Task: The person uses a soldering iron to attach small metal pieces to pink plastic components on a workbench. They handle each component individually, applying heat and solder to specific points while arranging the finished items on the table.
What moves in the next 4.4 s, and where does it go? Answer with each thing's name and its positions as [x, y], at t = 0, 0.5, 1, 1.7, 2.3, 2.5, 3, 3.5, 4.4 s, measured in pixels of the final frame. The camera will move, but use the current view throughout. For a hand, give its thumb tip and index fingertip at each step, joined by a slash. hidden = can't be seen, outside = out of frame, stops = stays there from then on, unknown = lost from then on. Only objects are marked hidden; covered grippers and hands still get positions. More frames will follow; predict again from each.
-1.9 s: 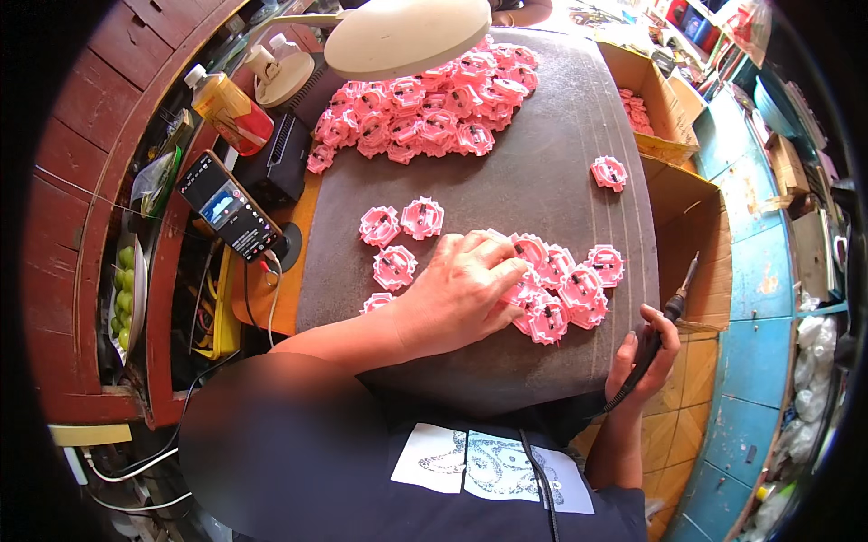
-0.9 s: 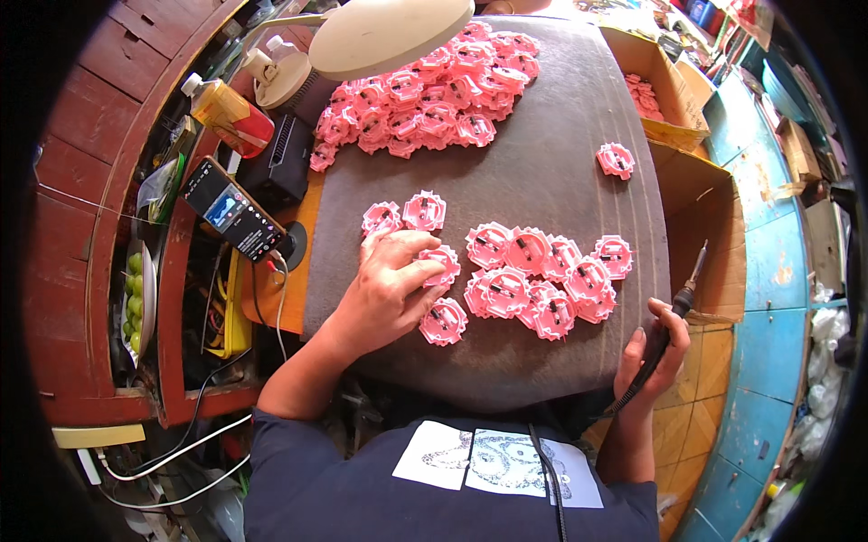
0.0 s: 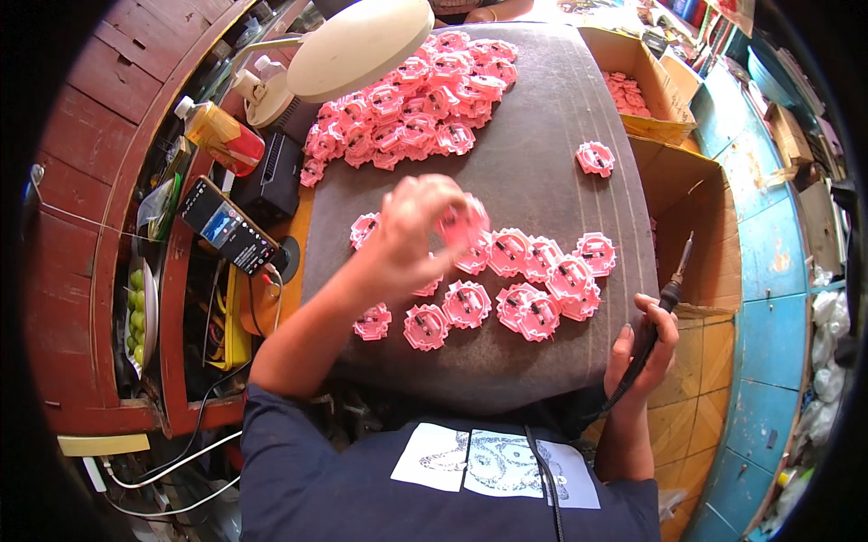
pink plastic component: [509, 251] [508, 256] [468, 282] [452, 280] stops
pink plastic component: [570, 278] [570, 278] [570, 278] [570, 278] [566, 276] [559, 278] [527, 250] [493, 222] [493, 222]
pink plastic component: [579, 299] [579, 299] [579, 299] [579, 299] [579, 299] [579, 299] [579, 299] [580, 297] [536, 326]
pink plastic component: [594, 253] [594, 253] [594, 253] [594, 253] [594, 253] [594, 253] [594, 253] [594, 253] [536, 272]
pink plastic component: [518, 306] [518, 306] [518, 306] [517, 319] [466, 337] stops
pink plastic component: [537, 317] [537, 317] [537, 317] [540, 327] [505, 366] stops
left hand: [466, 238]/[465, 210] [506, 282]/[525, 240] [464, 309]/[488, 267] [509, 375]/[550, 343] [548, 303]/[590, 270] [542, 300]/[579, 266] [530, 276]/[550, 250] [547, 320]/[580, 294] [519, 310]/[552, 277]

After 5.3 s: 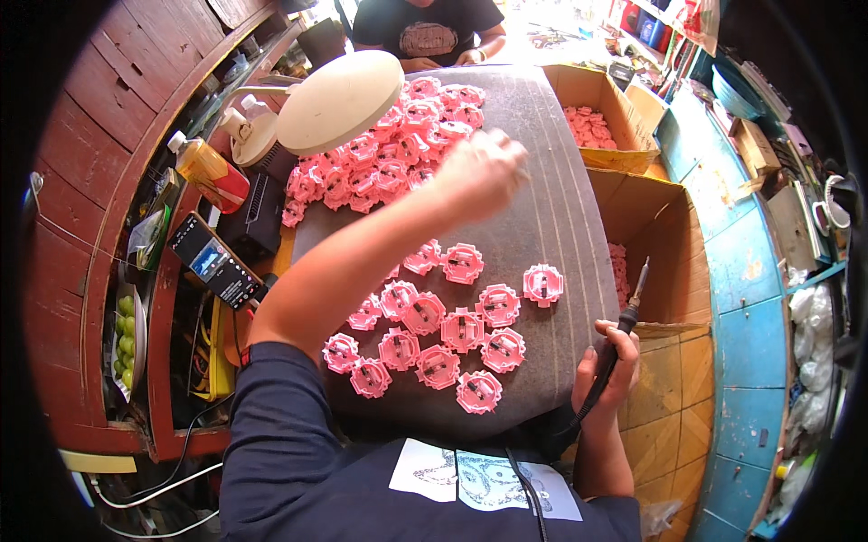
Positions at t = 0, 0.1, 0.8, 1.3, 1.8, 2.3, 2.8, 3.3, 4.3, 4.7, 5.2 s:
soldering iron: [618, 335] [619, 335] [617, 336] [617, 335] [612, 315] [595, 339] [605, 341] [597, 264] [618, 288] [688, 422] [649, 413]
pink plastic component: [542, 283] [542, 283] [542, 283] [542, 283] [563, 312] [559, 358] stops
pink plastic component: hidden hidden [517, 218] [542, 240] stops
pink plastic component: hidden hidden hidden [488, 219] [488, 219] [488, 219] [488, 219] [509, 246] stops
left hand: [519, 188]/[516, 159] [488, 150]/[480, 121] [516, 234]/[530, 209] [508, 291]/[522, 278] [535, 325]/[547, 308] [530, 331]/[553, 310] [498, 290]/[518, 283] [488, 259]/[512, 253] [475, 452]/[500, 446] [504, 456]/[541, 438] [529, 386]/[513, 364]
right hand: [590, 353]/[610, 329] [589, 353]/[609, 328] [588, 355]/[608, 332] [588, 354]/[608, 330] [565, 345]/[601, 310] [548, 375]/[582, 338] [561, 367]/[593, 338] [560, 306]/[588, 255] [571, 316]/[607, 279] [651, 439]/[678, 422] [623, 409]/[643, 407]

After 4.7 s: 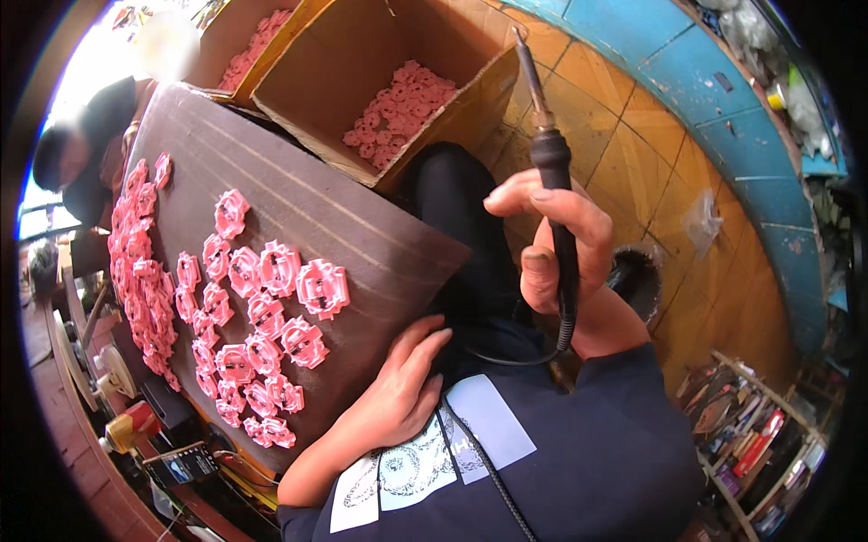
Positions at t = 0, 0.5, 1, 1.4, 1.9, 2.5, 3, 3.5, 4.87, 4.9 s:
soldering iron: [555, 183] [536, 187] [541, 192] [565, 196] [432, 200] [387, 206] [387, 210] [387, 207] [393, 203] [396, 200]
left hand: [434, 380]/[445, 332] [421, 273]/[400, 264] [470, 268]/[468, 272] [523, 329]/[513, 289] [224, 419]/[191, 405] [264, 374]/[250, 347] [243, 358]/[224, 342] [240, 311]/[229, 290] [223, 219]/[214, 203] [234, 219]/[221, 198]
right hand: [515, 261]/[533, 200] [501, 214]/[515, 194] [527, 212]/[522, 192] [562, 227]/[555, 192] [447, 251]/[427, 206] [393, 252]/[380, 206] [392, 251]/[377, 209] [390, 250]/[376, 212] [395, 250]/[384, 214] [402, 247]/[390, 210]

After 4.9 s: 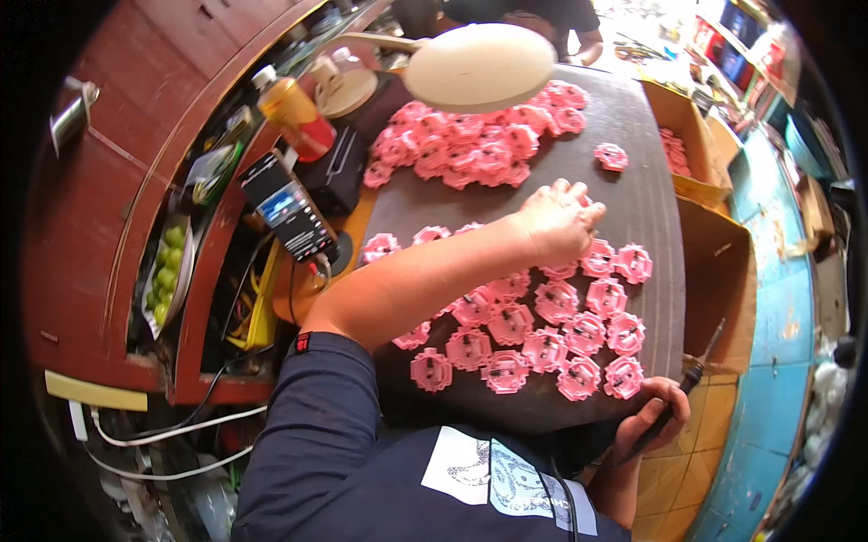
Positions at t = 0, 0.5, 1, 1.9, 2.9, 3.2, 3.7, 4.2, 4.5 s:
soldering iron: [682, 389] [679, 388] [675, 387] [673, 388] [676, 387] [686, 383] [690, 380] [696, 384] [705, 442]
pink plastic component: [431, 369] [431, 369] [431, 369] [431, 369] [431, 369] [431, 369] [434, 351] [421, 336] [420, 337]
pink plastic component: hidden [518, 227] [528, 231] [514, 245] stops
left hand: [587, 234]/[592, 209] [525, 233]/[533, 225] [504, 251]/[504, 235] [505, 254]/[522, 247] [530, 206]/[558, 190] [435, 378]/[433, 332] [427, 368]/[435, 358] [409, 363]/[408, 340] [319, 386]/[317, 383]
right hand: [656, 404]/[672, 386] [655, 398]/[670, 380] [648, 398]/[664, 382] [645, 399]/[662, 382] [651, 397]/[666, 380] [665, 397]/[683, 377] [670, 387]/[685, 369] [678, 386]/[694, 369] [692, 442]/[705, 429]

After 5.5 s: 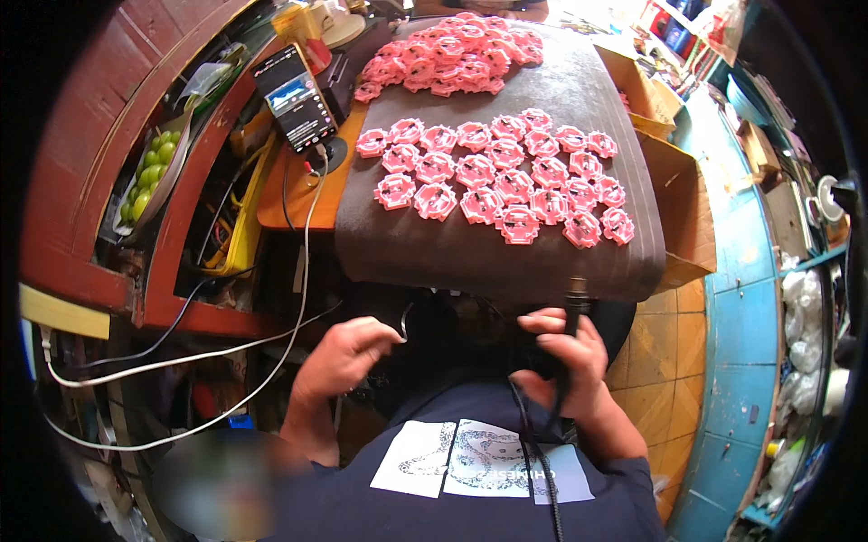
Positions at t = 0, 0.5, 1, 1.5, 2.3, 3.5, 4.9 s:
soldering iron: [571, 332] [561, 302] [687, 185] [660, 180] [656, 177] [654, 176] [657, 183]
solder wire: [404, 322] [516, 330] [560, 98] [586, 141] [587, 147] [588, 147] [590, 158]
left hand: [387, 345]/[397, 341] [490, 337]/[487, 332] [520, 107]/[537, 91] [563, 155]/[573, 142] [564, 159]/[570, 147] [567, 160]/[571, 149] [567, 169]/[574, 158]
right hand: [511, 374]/[535, 339] [534, 342]/[541, 332] [709, 202]/[695, 176] [653, 180]/[657, 168] [648, 180]/[651, 165] [648, 184]/[651, 164] [649, 195]/[652, 168]

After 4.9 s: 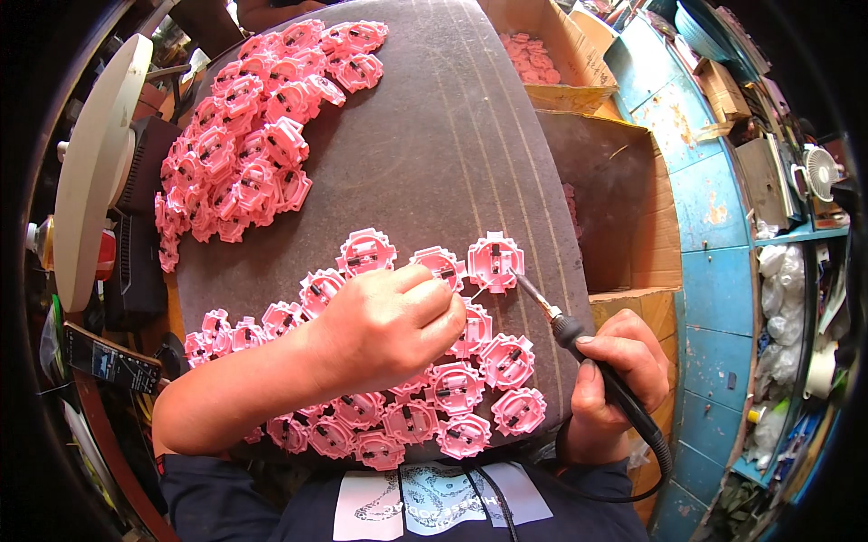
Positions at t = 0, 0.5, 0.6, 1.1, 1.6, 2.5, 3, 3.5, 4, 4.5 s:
soldering iron: [591, 356] [588, 356] [589, 356] [578, 352] [577, 353] [576, 354] [583, 354] [552, 353] [529, 349] [523, 349]
solder wire: [476, 294] [477, 292] [478, 292] [468, 287] [468, 288] [457, 287] [466, 289] [421, 301] [415, 295] [414, 294]
left hand: [437, 330]/[446, 312] [438, 327]/[449, 309] [435, 330]/[448, 309] [429, 329]/[439, 308] [429, 328]/[441, 305] [413, 331]/[426, 308] [429, 325]/[444, 304] [392, 332]/[401, 313] [383, 334]/[393, 314] [385, 334]/[392, 311]

